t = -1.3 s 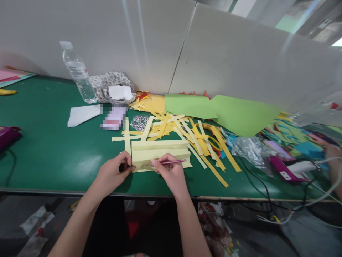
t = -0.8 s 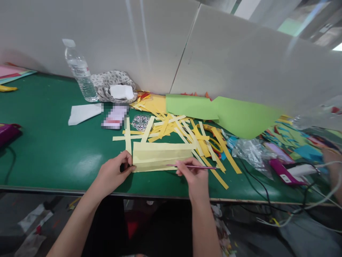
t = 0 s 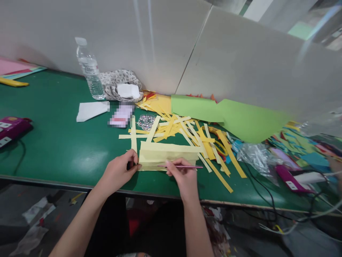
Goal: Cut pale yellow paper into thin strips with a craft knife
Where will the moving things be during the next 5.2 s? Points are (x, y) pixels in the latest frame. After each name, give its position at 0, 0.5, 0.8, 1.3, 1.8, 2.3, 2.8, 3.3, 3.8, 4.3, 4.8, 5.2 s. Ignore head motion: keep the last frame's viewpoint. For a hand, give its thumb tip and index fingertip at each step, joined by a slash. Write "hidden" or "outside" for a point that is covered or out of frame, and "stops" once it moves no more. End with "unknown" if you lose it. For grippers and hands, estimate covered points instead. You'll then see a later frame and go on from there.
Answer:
pink craft knife: (183, 166) (196, 165) (182, 167) (197, 166) (180, 163) (186, 164) (210, 165) (225, 170) (189, 169) (175, 165) (173, 164) (170, 168)
creased pale yellow paper sheet: (168, 156) (169, 156) (169, 155) (169, 156) (166, 155) (167, 155) (168, 157) (162, 156) (162, 147) (155, 150) stops
left hand: (138, 165)/(134, 164) (137, 165)/(134, 165) (137, 165)/(134, 164) (138, 165)/(134, 164) (138, 165)/(134, 164) (139, 165)/(133, 164) (138, 165)/(133, 165) (140, 160)/(133, 160) (143, 162)/(146, 149) (138, 158)/(137, 159) (135, 156)/(134, 156) (129, 156)/(134, 154)
right hand: (167, 161)/(171, 167) (179, 160)/(184, 166) (166, 161)/(171, 168) (179, 160)/(183, 166) (165, 159)/(170, 166) (170, 158)/(175, 167) (195, 160)/(199, 166) (210, 156)/(207, 154) (173, 165)/(177, 161) (163, 162)/(165, 158) (161, 162)/(166, 156) (165, 162)/(163, 163)

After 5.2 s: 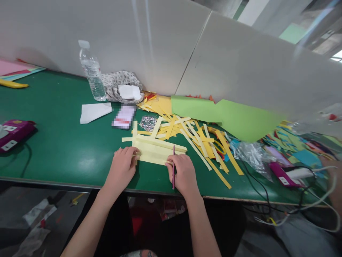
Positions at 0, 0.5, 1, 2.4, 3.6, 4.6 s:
pink craft knife: (174, 168) (143, 168) (142, 177) (184, 186) (187, 166) (191, 161)
left hand: (134, 157)/(138, 155) (128, 161)/(136, 154) (128, 163)/(136, 154) (167, 181)/(174, 174) (170, 181)/(173, 170) (170, 181)/(172, 171)
right hand: (169, 162)/(166, 163) (144, 162)/(137, 162) (144, 165)/(137, 166) (178, 179)/(179, 179) (178, 159)/(182, 164) (181, 158)/(183, 160)

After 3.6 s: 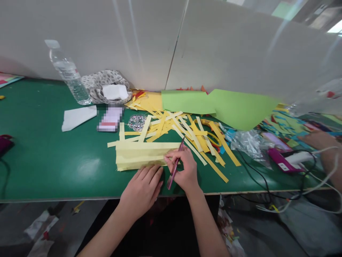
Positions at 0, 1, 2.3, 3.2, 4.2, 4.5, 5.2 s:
pink craft knife: (176, 164) (181, 158) (182, 158) (179, 159) (182, 158) (183, 158) (187, 157)
right hand: (167, 158)/(170, 163) (169, 157)/(173, 158) (168, 158)/(173, 160) (166, 159)/(170, 160) (168, 157)/(173, 160) (169, 156)/(174, 160) (173, 155)/(178, 159)

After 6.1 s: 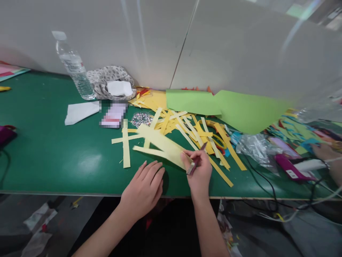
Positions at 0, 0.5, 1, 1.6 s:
pink craft knife: (197, 160) (186, 165) (202, 166) (218, 167)
creased pale yellow paper sheet: (165, 148) (156, 139) (159, 143) (159, 164)
left hand: (160, 180)/(166, 170) (161, 166)/(156, 160) (136, 158)/(138, 157) (129, 155)/(127, 154)
right hand: (183, 153)/(191, 159) (171, 162)/(175, 162) (195, 152)/(190, 158) (212, 154)/(210, 156)

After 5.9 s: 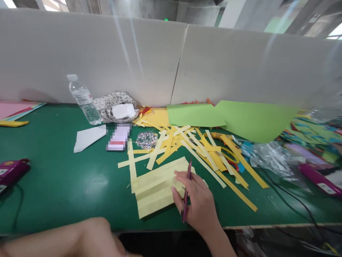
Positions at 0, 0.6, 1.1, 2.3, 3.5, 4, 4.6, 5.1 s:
pink craft knife: (187, 191) (186, 183) (203, 180) (189, 150) (175, 156) (180, 154) (189, 152) (177, 155)
creased pale yellow paper sheet: (165, 187) (172, 177) stops
right hand: (176, 187)/(174, 178) (173, 179)/(176, 169) (193, 168)/(186, 160) (182, 147)/(187, 149) (171, 156)/(176, 156) (175, 154)/(182, 154) (182, 151)/(187, 152) (171, 155)/(176, 156)

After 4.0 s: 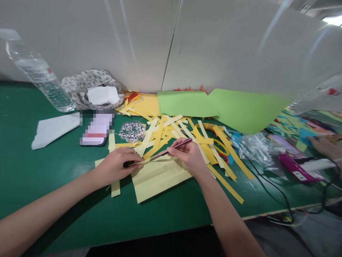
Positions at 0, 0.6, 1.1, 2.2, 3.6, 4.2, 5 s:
pink craft knife: (171, 149) (181, 146) (167, 151) (183, 144) (178, 146) (166, 152) (173, 149)
left hand: (142, 164)/(144, 163) (142, 164)/(144, 163) (142, 164)/(144, 162) (142, 164)/(142, 162) (142, 164)/(141, 162) (142, 164)/(141, 164) (137, 164)/(135, 165)
right hand: (166, 149)/(173, 148) (174, 146)/(179, 146) (161, 151)/(167, 151) (176, 144)/(183, 144) (170, 148)/(177, 147) (159, 154)/(163, 154) (165, 150)/(172, 149)

